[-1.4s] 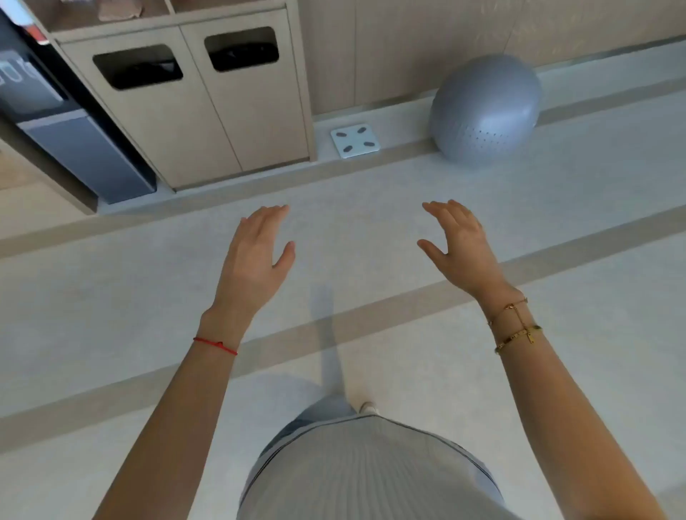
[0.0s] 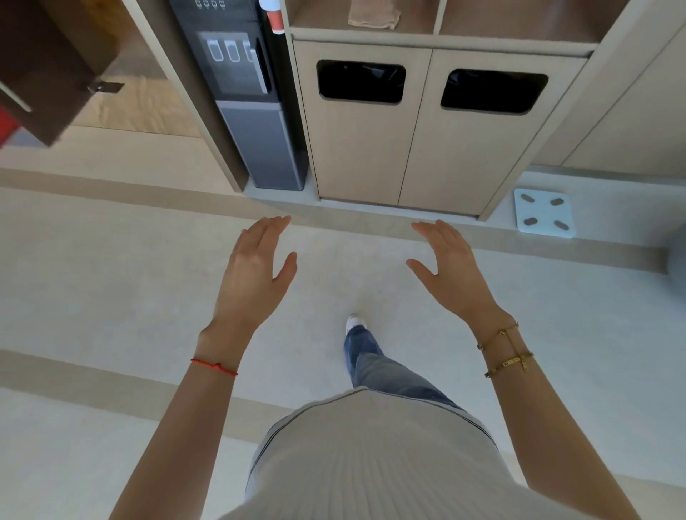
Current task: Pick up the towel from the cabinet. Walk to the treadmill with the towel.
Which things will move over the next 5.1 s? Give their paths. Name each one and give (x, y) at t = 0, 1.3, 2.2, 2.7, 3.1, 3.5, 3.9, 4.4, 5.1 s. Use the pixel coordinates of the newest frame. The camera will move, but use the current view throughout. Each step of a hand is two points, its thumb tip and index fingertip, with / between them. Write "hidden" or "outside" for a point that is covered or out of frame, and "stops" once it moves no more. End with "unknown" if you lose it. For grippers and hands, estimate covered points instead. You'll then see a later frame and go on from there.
tan towel: (374, 13) (374, 13) (367, 15) (384, 11) (383, 46) (393, 107) (414, 227) (446, 420) outside
left hand: (290, 255)/(283, 221) outside (338, 21)/(337, 13) (342, 19)/(345, 13) (340, 37)/(348, 32) (371, 65)/(387, 63) (418, 164)/(438, 168) (493, 323)/(519, 340) outside
right hand: (412, 260)/(419, 224) (373, 4)/outside (371, 18)/(379, 14) (389, 19)/(394, 17) (380, 54)/(389, 52) (383, 116)/(394, 115) (397, 234)/(409, 239) (424, 419)/(434, 434) outside

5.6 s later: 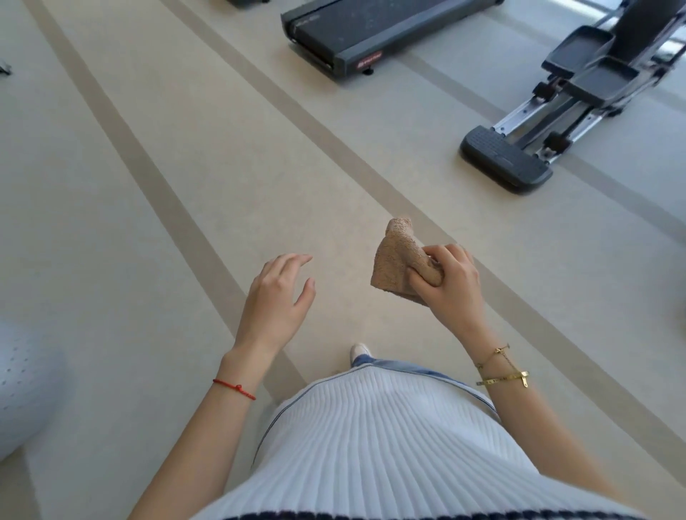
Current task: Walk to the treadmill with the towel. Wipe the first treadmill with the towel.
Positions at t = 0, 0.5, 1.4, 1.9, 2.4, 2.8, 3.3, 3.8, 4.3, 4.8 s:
tan towel: (401, 262) (340, 106) outside outside outside outside outside outside (344, 28) (346, 29)
left hand: (307, 280)/(305, 259) (275, 113)/(274, 102) outside outside outside outside outside outside (341, 40)/(335, 39) (340, 43)/(334, 42)
right hand: (415, 274)/(418, 262) (349, 113)/(352, 106) outside outside outside outside outside outside (349, 30)/(343, 23) (345, 32)/(346, 33)

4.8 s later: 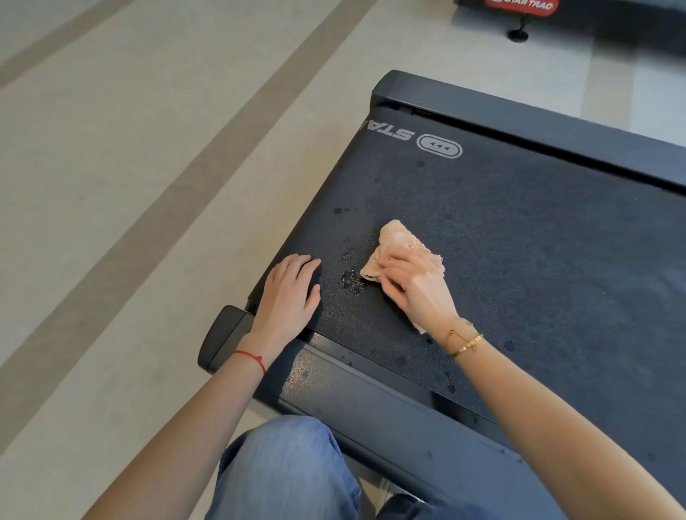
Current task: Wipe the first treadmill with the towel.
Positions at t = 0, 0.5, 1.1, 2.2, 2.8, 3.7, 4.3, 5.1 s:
tan towel: (404, 268) (388, 272) (378, 231) (380, 149) (416, 187) (382, 279) (392, 317) (360, 194)
left hand: (315, 284)/(315, 260) (306, 283)/(300, 253) (311, 257)/(305, 229) (341, 218)/(337, 192) (341, 220)/(337, 195) (312, 277)/(314, 250) (313, 278)/(311, 251) (306, 276)/(295, 250)
right hand: (385, 274)/(387, 278) (360, 274)/(368, 236) (351, 227)/(365, 198) (357, 148)/(360, 127) (397, 190)/(392, 166) (357, 282)/(358, 250) (366, 321)/(364, 287) (335, 193)/(337, 171)

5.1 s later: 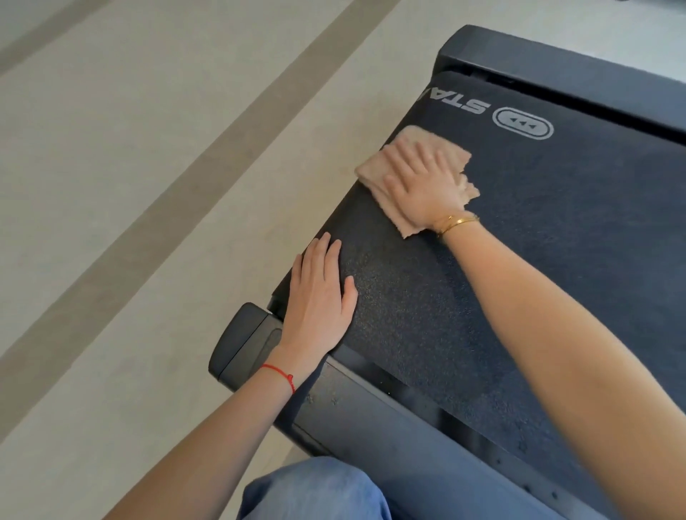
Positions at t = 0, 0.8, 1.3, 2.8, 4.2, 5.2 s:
tan towel: (417, 178) (465, 359) (525, 397) (605, 159) (633, 257) (674, 187)
left hand: (345, 275)/(333, 242) (358, 284)/(355, 251) (449, 307)/(454, 270) (483, 243)/(476, 208) (497, 242)/(493, 206) (512, 239)/(503, 203)
right hand: (387, 175)/(390, 148) (430, 367)/(428, 320) (489, 400)/(492, 351) (581, 153)/(581, 125) (603, 253)/(598, 221) (645, 175)/(648, 149)

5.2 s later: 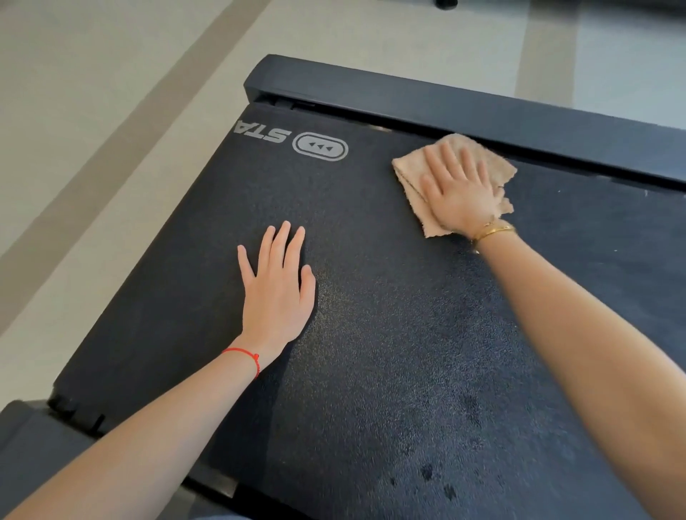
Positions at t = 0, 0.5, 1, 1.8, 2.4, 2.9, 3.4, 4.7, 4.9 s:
tan towel: (453, 184) (417, 292) (388, 448) (463, 368) (523, 398) (537, 430) (549, 329) (535, 199) (588, 205)
left hand: (306, 265)/(297, 229) (305, 268)/(298, 232) (304, 327)/(302, 288) (315, 353)/(311, 312) (317, 356)/(318, 314) (381, 360)/(385, 315) (410, 324)/(402, 282) (426, 319)/(416, 274) (426, 318)/(417, 274)
right hand: (425, 178)/(429, 152) (394, 295)/(385, 257) (355, 463)/(342, 407) (428, 366)/(430, 321) (484, 385)/(490, 339) (508, 425)/(502, 371) (525, 329)/(513, 284) (514, 194)/(512, 164) (564, 195)/(567, 166)

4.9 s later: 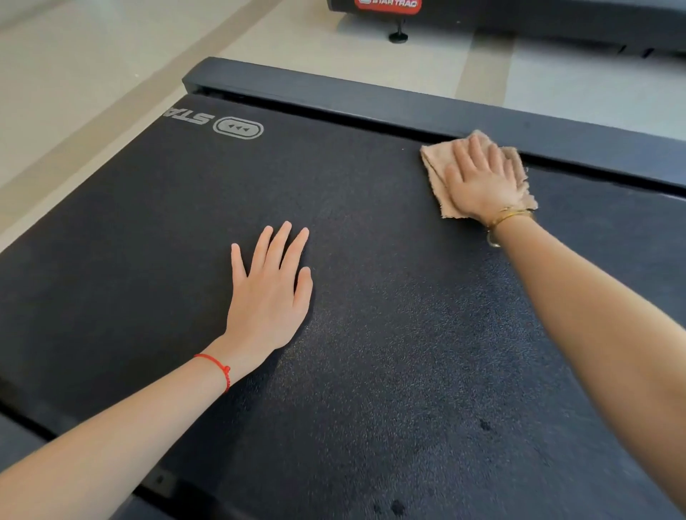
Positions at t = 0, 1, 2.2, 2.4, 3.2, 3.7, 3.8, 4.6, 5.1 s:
tan towel: (477, 178) (383, 236) (423, 363) (483, 315) (429, 456) (482, 388) (452, 446) (510, 436) (481, 390)
left hand: (302, 268)/(299, 228) (302, 269)/(298, 231) (302, 272)/(301, 239) (314, 296)/(316, 259) (339, 321)/(341, 280) (340, 321)/(341, 279) (339, 323)/(341, 279) (346, 319)/(348, 277) (373, 302)/(377, 264)
right hand: (452, 166)/(459, 145) (357, 240)/(350, 209) (392, 375)/(376, 326) (452, 312)/(448, 270) (393, 468)/(384, 403) (441, 384)/(442, 331) (416, 452)/(407, 388) (480, 437)/(467, 377) (455, 392)/(443, 340)

